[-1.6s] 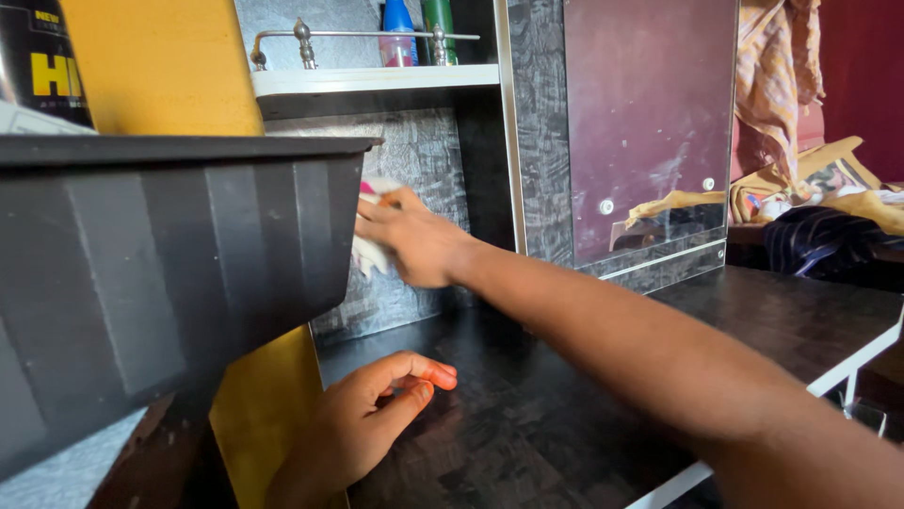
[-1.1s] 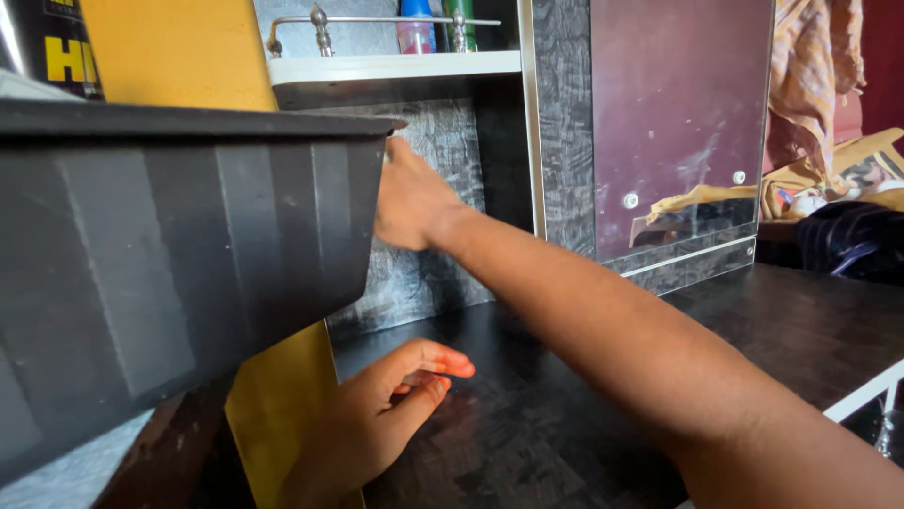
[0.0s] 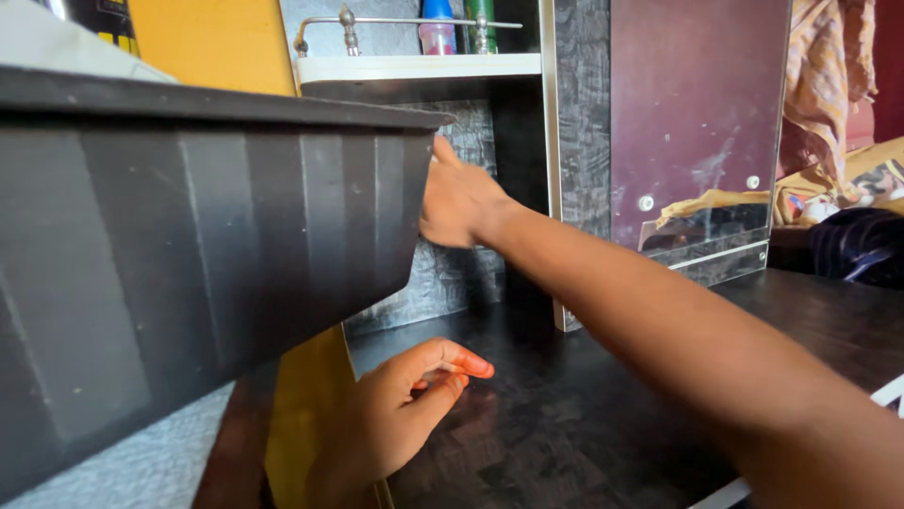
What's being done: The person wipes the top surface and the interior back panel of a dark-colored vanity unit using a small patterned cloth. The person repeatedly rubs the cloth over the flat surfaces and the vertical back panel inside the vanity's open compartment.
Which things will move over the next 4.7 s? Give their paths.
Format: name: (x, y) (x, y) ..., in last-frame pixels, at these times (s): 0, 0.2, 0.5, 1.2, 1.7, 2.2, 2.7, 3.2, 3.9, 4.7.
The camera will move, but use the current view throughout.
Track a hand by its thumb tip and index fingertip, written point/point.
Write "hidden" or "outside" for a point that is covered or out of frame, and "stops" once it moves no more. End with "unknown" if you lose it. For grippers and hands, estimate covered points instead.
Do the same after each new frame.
small white patterned cloth: hidden hidden hidden (412, 203) (412, 267) (415, 277) (372, 307) (353, 313) (393, 256) (455, 262)
right hand: (415, 215)/(399, 192) (390, 221)/(386, 212) (413, 234)/(403, 215) (428, 235)/(383, 200) (428, 270)/(397, 258) (441, 287)/(395, 281) (424, 330)/(392, 324) (409, 344)/(379, 339) (408, 307)/(402, 290) (452, 256)/(459, 236)

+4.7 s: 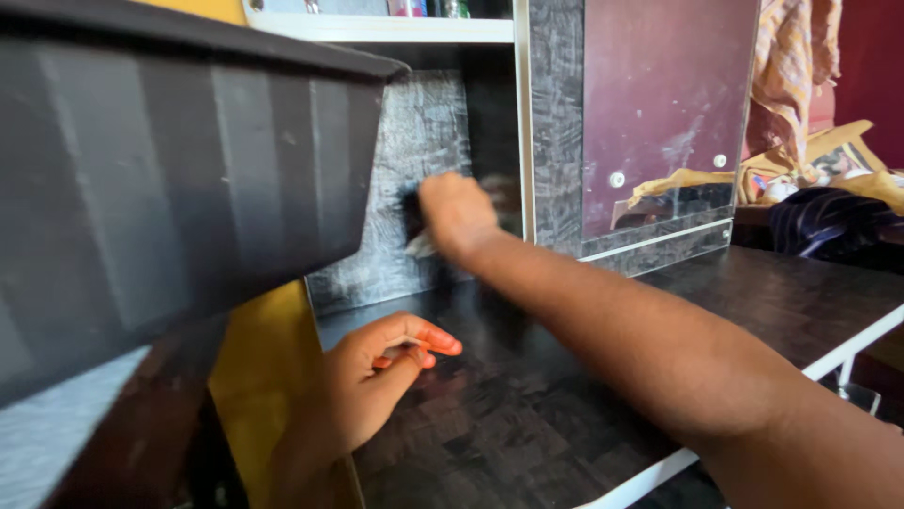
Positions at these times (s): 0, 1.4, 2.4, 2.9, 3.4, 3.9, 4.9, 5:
small white patterned cloth: (428, 238) (420, 220) (428, 264) (388, 225) (360, 277) (426, 333) (451, 327) (471, 336)
left hand: (418, 361)/(447, 350) (410, 358)/(439, 348) (350, 346)/(363, 324) (356, 499)/(411, 466) (361, 501)/(416, 474) (357, 495)/(411, 480) (475, 296)/(453, 305) (491, 278)/(462, 303)
right hand: (425, 232)/(433, 212) (433, 217)/(409, 183) (439, 261)/(425, 237) (410, 227)/(383, 205) (380, 281)/(364, 264) (401, 276)/(400, 254) (617, 376)/(587, 330) (617, 375)/(588, 331)

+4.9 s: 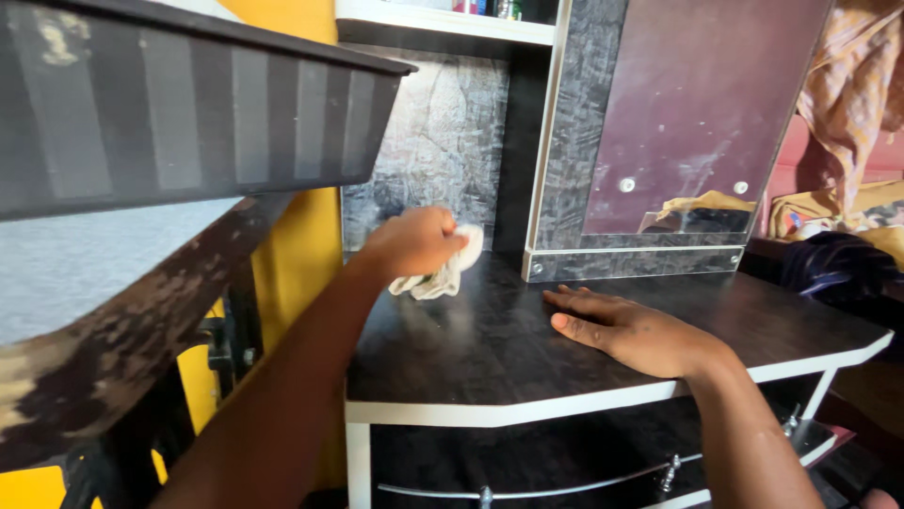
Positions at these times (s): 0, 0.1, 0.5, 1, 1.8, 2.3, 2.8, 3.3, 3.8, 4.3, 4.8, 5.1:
small white patterned cloth: (442, 269) (455, 278) (486, 282) (485, 256) (483, 255) (418, 269) (486, 264) (399, 252) (470, 268) (384, 268) (441, 258) (381, 256)
left hand: (466, 251)/(449, 257) (482, 239)/(457, 257) (502, 293)/(488, 292) (483, 267)/(489, 258) (506, 275)/(496, 269) (446, 281)/(437, 281) (500, 272)/(500, 277) (415, 276)/(415, 276) (466, 284)/(485, 276) (413, 288)/(421, 282) (458, 276)/(465, 268) (404, 267)/(399, 269)

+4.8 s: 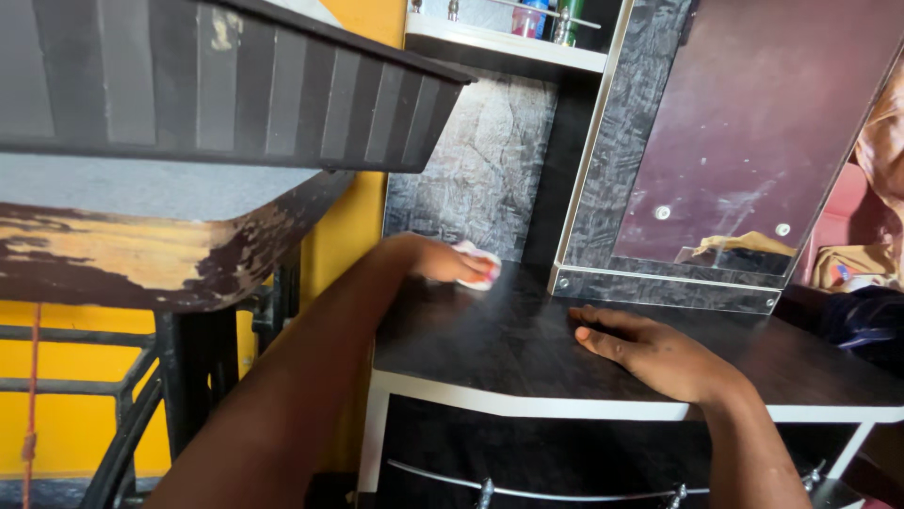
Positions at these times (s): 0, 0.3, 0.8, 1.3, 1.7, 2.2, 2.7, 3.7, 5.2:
small white patterned cloth: (475, 266) (421, 257) (493, 285) (455, 294) (503, 293) (496, 261) (531, 304) (487, 298) (533, 299)
left hand: (488, 285)/(496, 279) (440, 271)/(435, 272) (511, 292)/(511, 281) (502, 291)/(491, 291) (533, 295)/(517, 298) (542, 302)/(527, 299) (567, 311)/(548, 310) (524, 298)/(504, 299) (559, 315)/(575, 303)
right hand: (574, 332)/(577, 315) (570, 333)/(575, 317) (573, 333)/(577, 316) (575, 328)/(583, 322) (579, 330)/(586, 326) (581, 330)/(587, 329) (585, 333)/(590, 329) (595, 337)/(596, 325) (597, 330)/(598, 321)

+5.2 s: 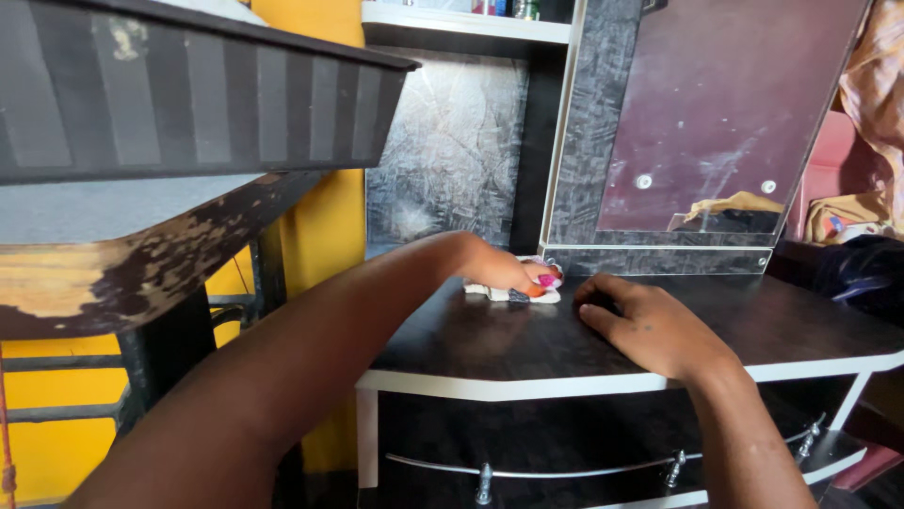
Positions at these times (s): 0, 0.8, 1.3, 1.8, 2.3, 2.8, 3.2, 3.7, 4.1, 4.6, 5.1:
small white patterned cloth: (520, 283) (482, 287) (442, 274) (405, 269) (404, 252) (398, 294) (439, 263) (456, 304) (375, 299) (487, 314) (384, 350)
left hand: (546, 297)/(562, 283) (486, 301)/(505, 280) (452, 260)/(444, 259) (363, 323)/(351, 282) (378, 333)/(348, 284) (373, 339)/(353, 284) (377, 343)/(346, 287) (372, 350)/(336, 290) (364, 357)/(332, 296) (326, 334)/(338, 294) (293, 340)/(295, 286)
right hand: (579, 309)/(581, 300) (579, 309)/(578, 302) (572, 307)/(573, 301) (430, 262)/(433, 242) (396, 254)/(399, 240) (404, 307)/(381, 279) (433, 275)/(424, 257) (469, 318)/(452, 289) (383, 312)/(364, 292) (492, 323)/(481, 292) (398, 360)/(374, 324)

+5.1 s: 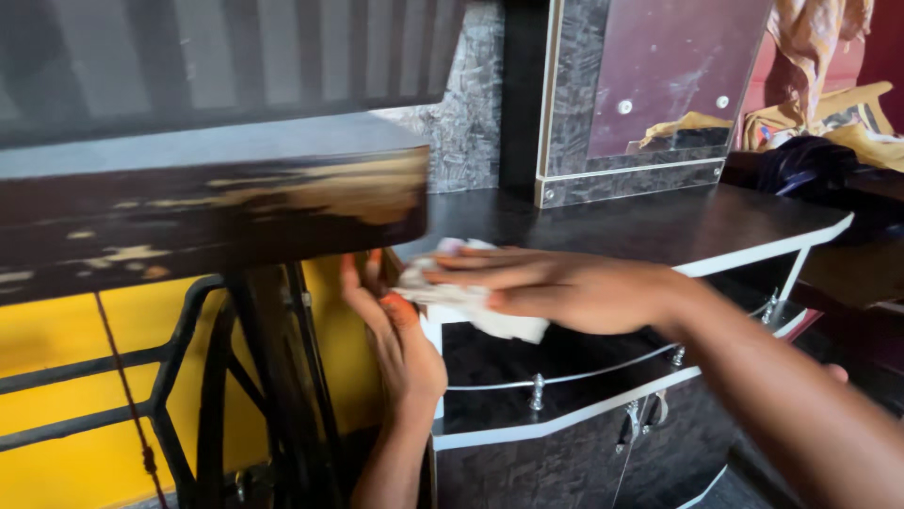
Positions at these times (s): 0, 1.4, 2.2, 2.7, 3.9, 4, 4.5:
small white patterned cloth: (473, 293) (521, 232) (628, 226) (658, 231) (567, 248) (560, 236) (604, 208)
left hand: (387, 296)/(357, 249) (415, 284)/(412, 251) (526, 261)/(494, 239) stops
right hand: (497, 297)/(449, 273) (541, 236)/(511, 232) (657, 250)/(631, 201) (695, 219)/(676, 219) (609, 258)/(578, 258) (584, 265)/(544, 254) (617, 214)/(577, 208)

